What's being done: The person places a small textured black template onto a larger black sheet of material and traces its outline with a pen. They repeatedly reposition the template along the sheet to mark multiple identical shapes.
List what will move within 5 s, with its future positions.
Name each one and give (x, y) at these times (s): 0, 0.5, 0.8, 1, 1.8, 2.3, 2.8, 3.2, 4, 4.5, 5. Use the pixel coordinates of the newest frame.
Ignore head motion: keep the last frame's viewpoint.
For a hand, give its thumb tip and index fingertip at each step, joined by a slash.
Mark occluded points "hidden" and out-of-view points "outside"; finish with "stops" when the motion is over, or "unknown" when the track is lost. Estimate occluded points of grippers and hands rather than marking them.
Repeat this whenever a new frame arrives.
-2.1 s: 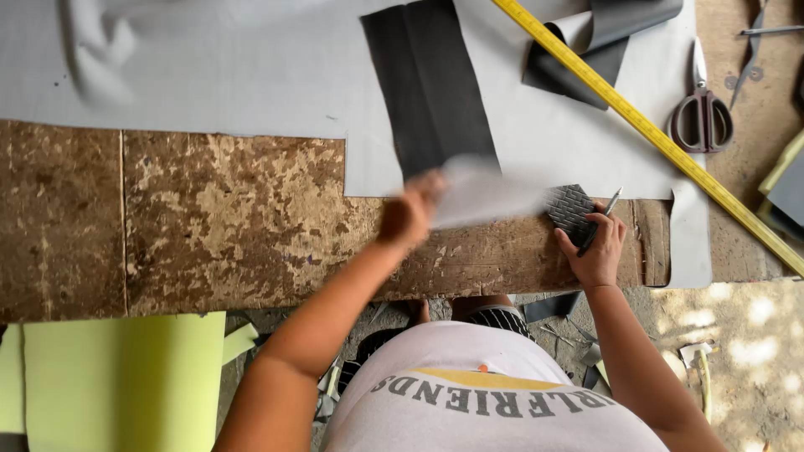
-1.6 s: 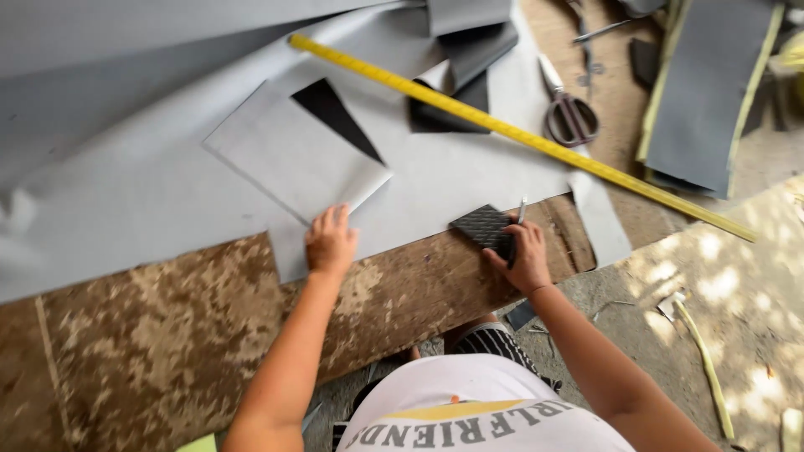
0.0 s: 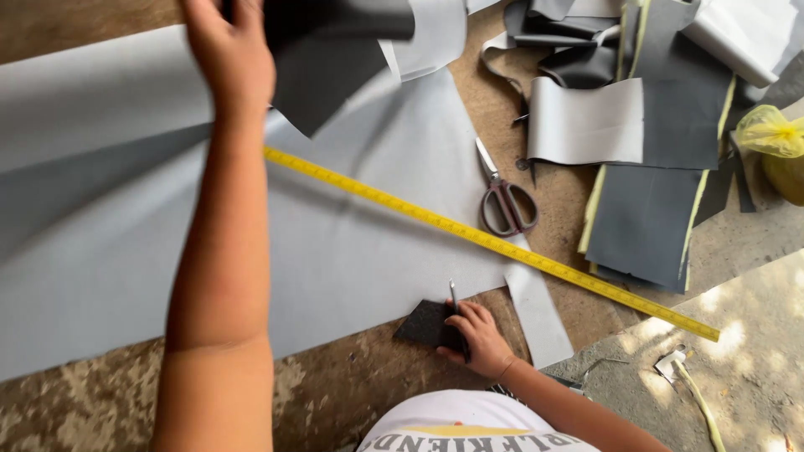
small textured black template: (426, 324) (421, 314) (419, 304) (421, 301) (310, 333) (312, 342) (305, 299) (306, 293) (310, 290) (307, 289) (316, 285)
pen: (456, 311) (452, 301) (451, 301) (452, 303) (345, 334) (329, 329) (337, 289) (335, 280) stops
long black sheet with grey backing: (339, 56) (313, 300) (340, 331) (344, 337) (356, 352) (349, 341) stops
left hand: outside (297, 383)/(289, 356) (330, 418)/(324, 397) (335, 449)/(334, 419) outside/(345, 446) (303, 366)/(295, 347) (286, 312)/(281, 301) (287, 297)/(273, 281) (286, 293)/(270, 277) (286, 291)/(271, 278) (301, 287)/(309, 285)
right hand: (438, 350)/(446, 321) (430, 340)/(441, 312) (427, 332)/(439, 305) (425, 328)/(441, 303) (349, 343)/(332, 342) (321, 365)/(318, 340) (327, 313)/(327, 299) (324, 307)/(325, 294) stops

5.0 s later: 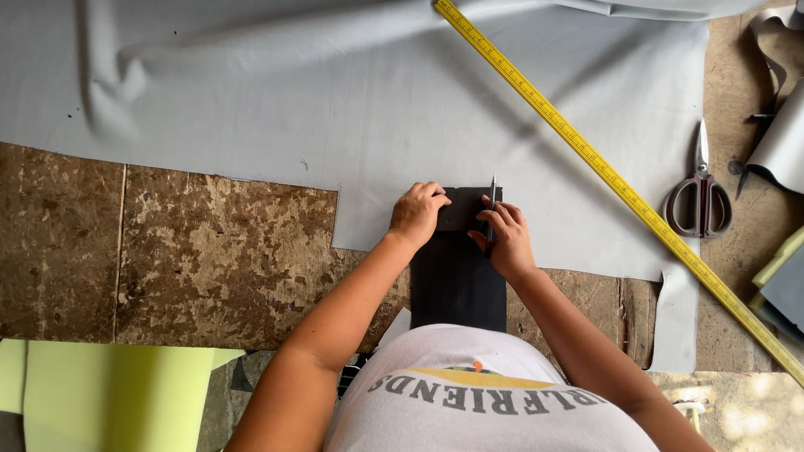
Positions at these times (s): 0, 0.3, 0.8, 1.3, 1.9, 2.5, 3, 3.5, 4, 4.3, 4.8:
small textured black template: (461, 208) (463, 209) (462, 207) (462, 213) (460, 209) (465, 209) (458, 282) (457, 219) (457, 212) stops
pen: (491, 210) (501, 223) (429, 229) (453, 254) (526, 212) (524, 251) (520, 265) (508, 218) (508, 208) stops
left hand: (440, 205)/(448, 206) (439, 211)/(454, 199) (447, 212)/(455, 195) (444, 213)/(457, 195) (440, 211)/(456, 196) (440, 226)/(459, 192) (428, 297)/(439, 258) (423, 240)/(427, 228) (423, 235)/(428, 224) stops
right hand: (468, 229)/(477, 216) (484, 227)/(481, 217) (416, 227)/(409, 216) (446, 253)/(438, 249) (524, 211)/(513, 207) (511, 241)/(501, 235) (483, 307)/(504, 279) (482, 243)/(490, 232) (482, 233)/(491, 224) stops

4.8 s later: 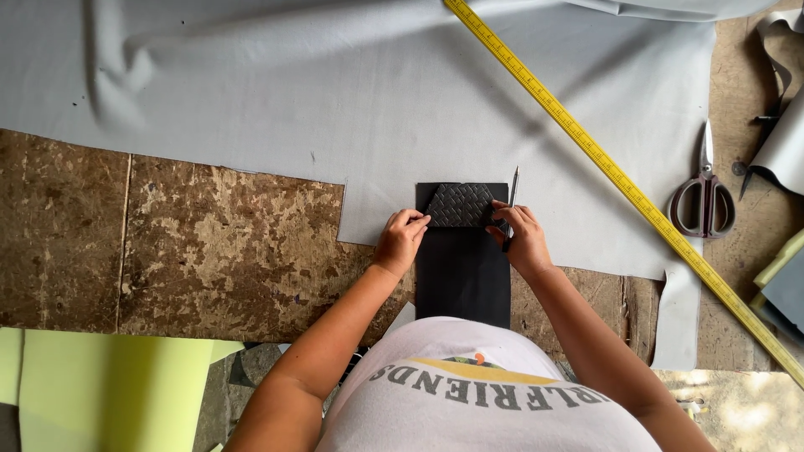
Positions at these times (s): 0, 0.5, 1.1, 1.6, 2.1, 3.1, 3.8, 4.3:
small textured black template: (460, 205) (459, 205) (459, 202) (464, 202) (465, 202) (474, 220) (460, 256) (460, 254)
pen: (511, 203) (512, 204) (510, 204) (524, 192) (529, 201) (544, 215) (510, 256) (508, 255)
left hand: (425, 226)/(431, 217) (425, 226)/(430, 218) (468, 234)/(479, 220) (479, 238)/(487, 218) (474, 236)/(488, 217) (459, 231)/(469, 189) (443, 271)/(440, 248) (443, 270)/(438, 247)
right hand: (486, 226)/(494, 218) (486, 226)/(494, 218) (486, 228)/(494, 217) (515, 173)/(499, 183) (511, 195)/(510, 196) (519, 214)/(523, 211) (470, 280)/(490, 261) (472, 276)/(490, 259)

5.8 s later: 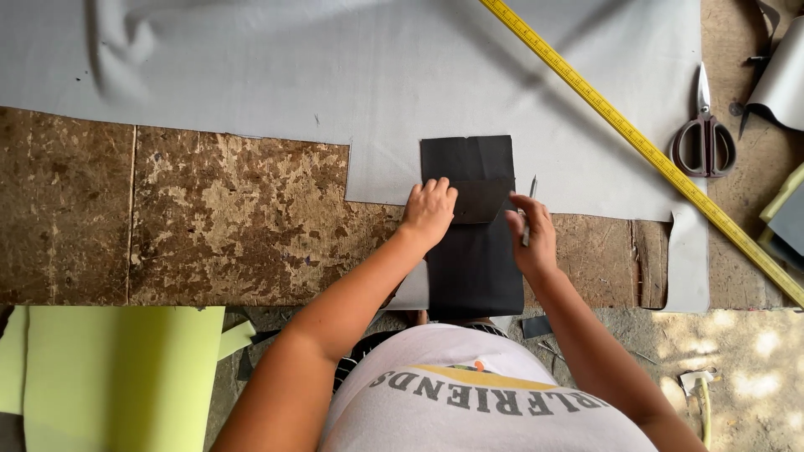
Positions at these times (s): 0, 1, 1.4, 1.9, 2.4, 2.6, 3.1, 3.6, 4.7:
small textured black template: (475, 201) (477, 198) (481, 200) (480, 198) (476, 200) (479, 219) (466, 245) (472, 205) (474, 202)
pen: (529, 208) (450, 218) (469, 235) (538, 192) (547, 237) (566, 223) (521, 248) (529, 214) (532, 212)
left hand: (449, 214)/(450, 198) (476, 181)/(456, 190) (460, 211)/(463, 188) (450, 214)/(459, 186) (453, 218)/(462, 167) (466, 223)/(457, 218) (430, 270)/(435, 255) (437, 227)/(442, 218) (439, 225)/(443, 218)
right hand: (506, 214)/(513, 199) (437, 213)/(436, 208) (460, 231)/(454, 229) (532, 187)/(523, 185) (537, 218)/(529, 213) (549, 220)/(549, 215) (500, 265)/(503, 262) (507, 223)/(511, 221) (509, 222)/(514, 219)

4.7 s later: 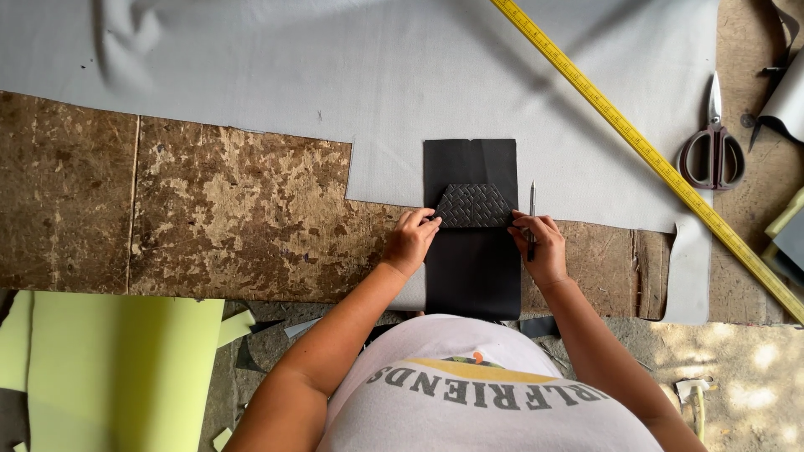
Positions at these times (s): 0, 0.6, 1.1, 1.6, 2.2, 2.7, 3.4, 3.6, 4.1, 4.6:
small textured black template: (474, 206) (474, 205) (478, 205) (478, 206) (470, 208) (462, 208) (459, 131) (460, 138) (466, 201) (460, 206)
pen: (531, 218) (531, 217) (543, 204) (545, 229) (456, 180) (497, 213) (522, 151) (508, 122) (509, 185) (511, 187)
long black sheet with grey backing: (472, 244) (472, 244) (472, 244) (472, 244) (472, 244) (462, 226) (459, 171) (457, 164) (457, 164) (456, 173)
left hand: (438, 227)/(442, 220) (440, 224)/(441, 219) (476, 229)/(487, 218) (479, 230)/(489, 217) (483, 233)/(489, 225) (462, 169)/(459, 138) (434, 120)/(429, 95) (432, 169)/(432, 135) (442, 224)/(440, 183) (446, 311)/(465, 271)
right hand: (508, 228)/(513, 225) (508, 227)/(513, 224) (545, 194)/(531, 190) (540, 215)/(527, 228) (439, 177)/(445, 193) (483, 251)/(488, 229) (493, 166)/(504, 161) (470, 153)/(491, 134) (476, 231)/(497, 211) (478, 237)/(498, 210)

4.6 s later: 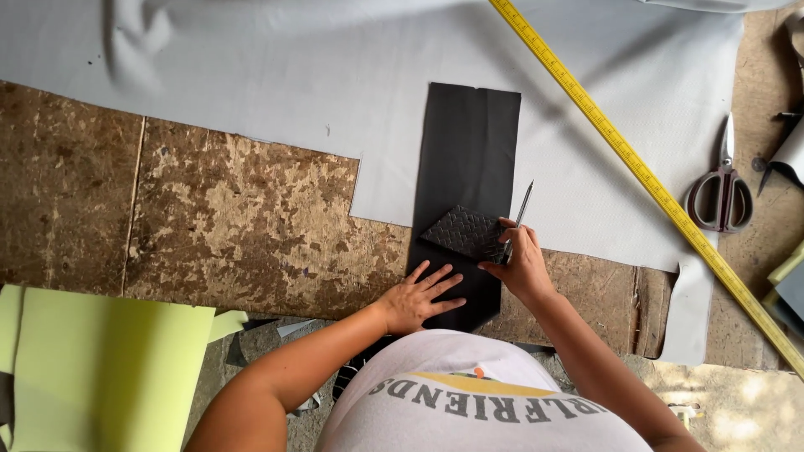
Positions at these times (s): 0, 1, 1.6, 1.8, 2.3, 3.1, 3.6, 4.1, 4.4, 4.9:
small textured black template: (466, 234) (486, 226) (461, 207) (459, 201) stops
pen: (519, 218) (528, 214) (512, 199) (511, 192) (512, 187) stops
long black sheet with grey backing: (465, 203) (460, 231) stops
left hand: (444, 338)/(466, 300) (466, 356)/(489, 325) (433, 207)/(431, 191) (435, 199)/(428, 185) (436, 194)/(429, 179) (435, 194)/(428, 179) (434, 193)/(434, 182) (450, 211)/(442, 188) (448, 211)/(446, 188) (450, 212)/(448, 191)
right hand: (481, 266)/(504, 241) (502, 239)/(507, 244) (471, 233)/(494, 220) (469, 226)/(493, 213) (471, 221)/(492, 210) (473, 220)/(492, 209) (480, 226)/(496, 205) stops

